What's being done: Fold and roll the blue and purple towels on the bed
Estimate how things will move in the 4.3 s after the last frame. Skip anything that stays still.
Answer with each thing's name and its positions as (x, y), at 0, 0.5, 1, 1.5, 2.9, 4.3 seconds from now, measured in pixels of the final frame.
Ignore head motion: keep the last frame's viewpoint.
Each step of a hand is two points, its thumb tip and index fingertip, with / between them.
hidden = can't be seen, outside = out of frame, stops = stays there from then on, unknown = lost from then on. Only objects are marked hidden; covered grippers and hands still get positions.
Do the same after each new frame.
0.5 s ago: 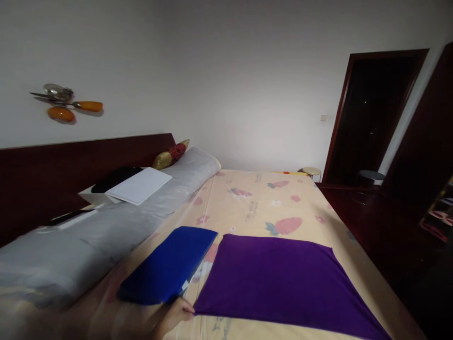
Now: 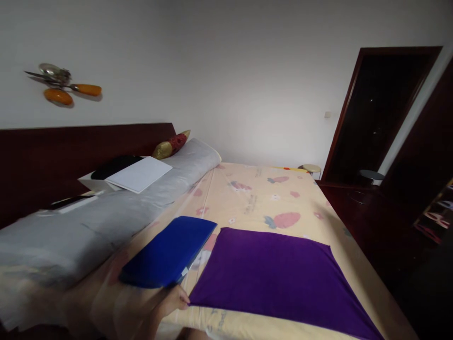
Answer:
left hand: (189, 305)/(185, 302) (216, 264)/(220, 263) (275, 290)/(274, 272) (274, 290)/(273, 272) (213, 282)/(211, 269) (220, 274)/(221, 259)

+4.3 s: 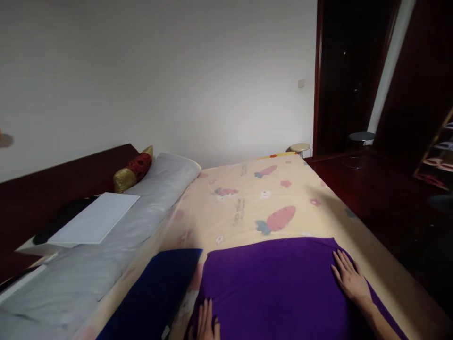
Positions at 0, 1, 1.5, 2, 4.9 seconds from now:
purple towel: (277, 291) (277, 291) (277, 291) (277, 291) (278, 278)
left hand: (212, 320)/(211, 299) (218, 266)/(213, 257) (247, 262)/(247, 250) (218, 261)/(212, 252) (265, 242)/(267, 239)
right hand: (333, 269)/(336, 253) (319, 247)/(322, 234) (287, 255)/(282, 244) (325, 248)/(327, 235) unknown

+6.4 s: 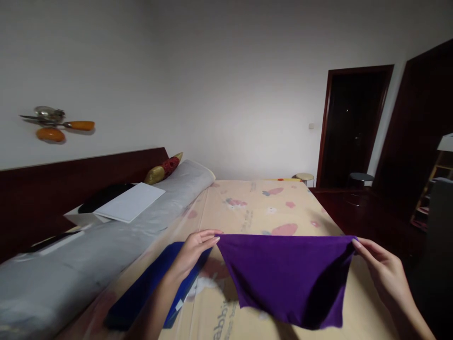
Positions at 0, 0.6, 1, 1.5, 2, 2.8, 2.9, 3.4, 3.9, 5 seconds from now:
purple towel: (289, 276) (284, 271) (284, 282) (285, 286) (278, 291) (279, 294) stops
left hand: (220, 240)/(222, 233) (213, 247)/(215, 243) (211, 253)/(210, 252) (206, 261)/(204, 260) (228, 241)/(223, 242) outside outside (260, 308)/(264, 302) (273, 318)/(276, 298) (251, 318)/(251, 298)
right hand: (354, 245)/(349, 238) (352, 246)/(349, 240) (350, 251)/(354, 245) (359, 257)/(354, 246) (326, 240)/(327, 240) (344, 339)/(337, 339) outside (307, 304)/(301, 298) (277, 317)/(276, 300) (302, 317)/(306, 299)

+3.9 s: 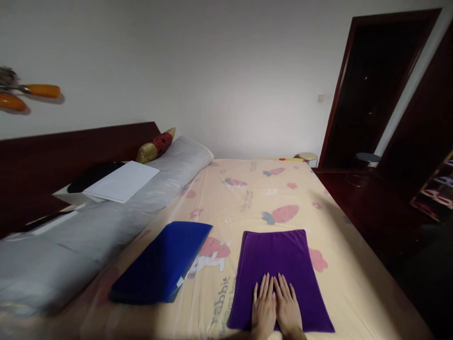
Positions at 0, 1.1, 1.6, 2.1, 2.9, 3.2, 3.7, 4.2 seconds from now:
left hand: (271, 295)/(274, 278) (250, 295)/(249, 277) (249, 296)/(248, 279) (260, 295)/(260, 277) (258, 246)/(259, 235) (252, 241)/(252, 229) (262, 249)/(263, 237) (252, 296)/(253, 278)
right hand: (275, 295)/(274, 278) (299, 295)/(303, 278) (300, 296)/(304, 279) (288, 297)/(290, 280) (283, 247)/(285, 238) (293, 241)/(296, 232) (283, 250)/(285, 242) (296, 296)/(301, 279)

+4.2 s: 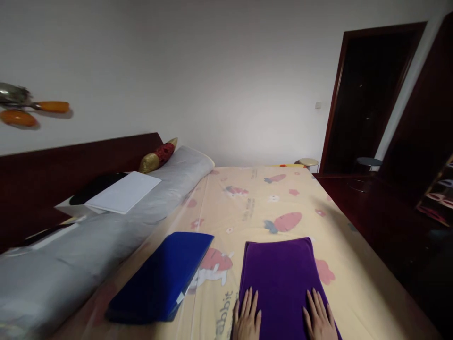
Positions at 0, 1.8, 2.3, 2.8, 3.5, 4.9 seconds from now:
left hand: (256, 313)/(258, 292) outside outside outside (234, 339)/(236, 332) (229, 336)/(236, 325)
right hand: (304, 312)/(307, 293) outside/(342, 339) outside unknown

